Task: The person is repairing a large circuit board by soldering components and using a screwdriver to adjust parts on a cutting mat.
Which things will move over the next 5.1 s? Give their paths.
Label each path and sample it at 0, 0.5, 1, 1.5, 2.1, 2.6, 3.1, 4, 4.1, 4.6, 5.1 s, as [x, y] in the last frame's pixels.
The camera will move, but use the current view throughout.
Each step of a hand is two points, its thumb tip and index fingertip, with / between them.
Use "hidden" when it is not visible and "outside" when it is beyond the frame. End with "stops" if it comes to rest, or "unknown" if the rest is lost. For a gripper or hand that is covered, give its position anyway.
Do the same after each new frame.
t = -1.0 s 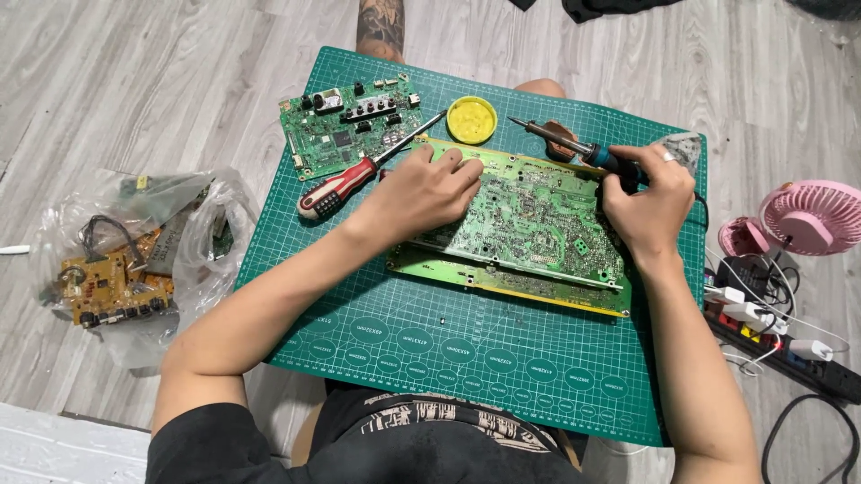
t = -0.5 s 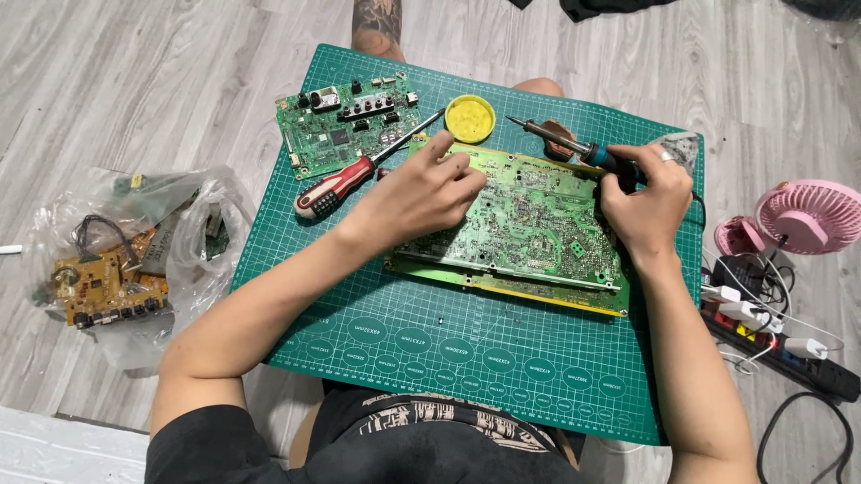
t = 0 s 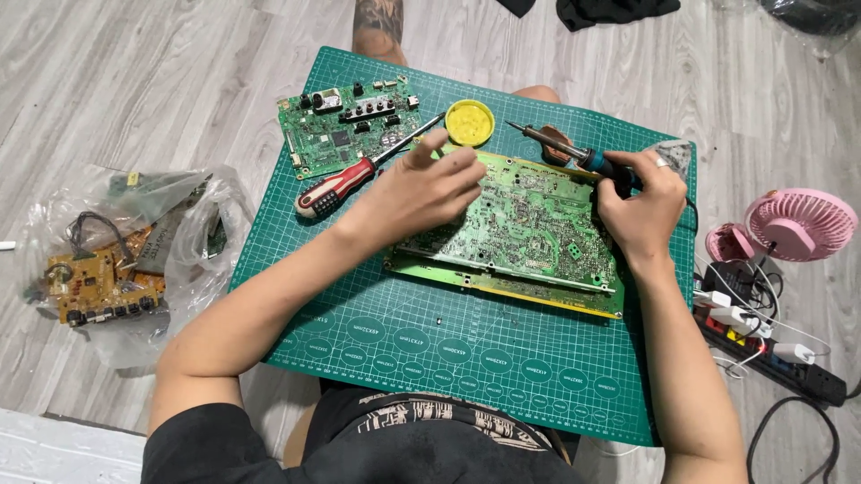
soldering iron with blue handle: [585, 157] [594, 158] [602, 161] [638, 148] [640, 158] [644, 160] stops
metal tweezers: hidden [458, 181] [454, 204] [446, 206] [445, 202] [445, 207] [450, 207] [462, 214] [461, 214] [455, 205] [462, 219]
left hand: [458, 176]/[469, 178] [439, 173]/[445, 167] [460, 190]/[466, 184] [452, 192]/[468, 183] [454, 187]/[468, 180] [456, 188]/[460, 185] [459, 187]/[468, 181] [464, 186]/[477, 185] [464, 185]/[476, 184] [460, 188]/[472, 179] [476, 189]/[486, 187]
right hand: [613, 178]/[607, 156] [612, 178]/[608, 154] [613, 175]/[608, 151] [626, 167]/[628, 142] [636, 180]/[631, 152] [640, 191]/[623, 159] [661, 183]/[633, 150] [619, 180]/[588, 177] [618, 180]/[589, 178] [621, 181]/[597, 183] [599, 190]/[578, 191]

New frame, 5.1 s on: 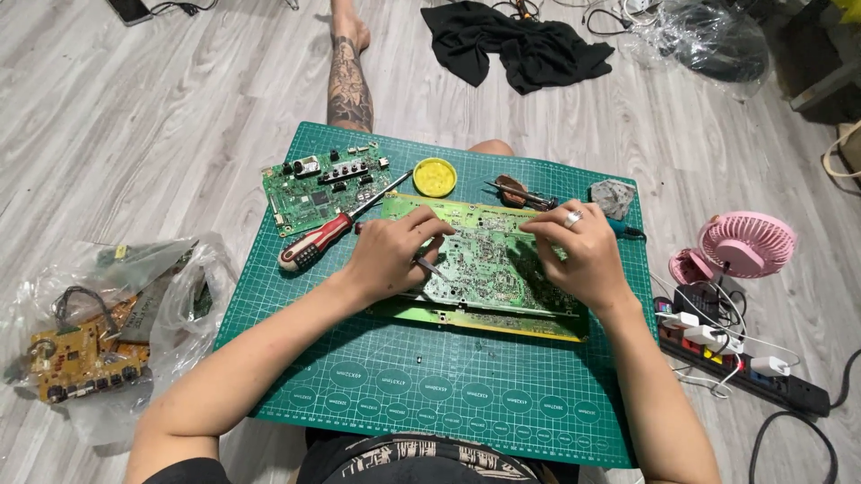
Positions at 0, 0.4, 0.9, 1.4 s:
right hand: [542, 229]/[524, 230] [536, 217]/[620, 158] [545, 221]/[613, 179] [537, 225]/[578, 191]

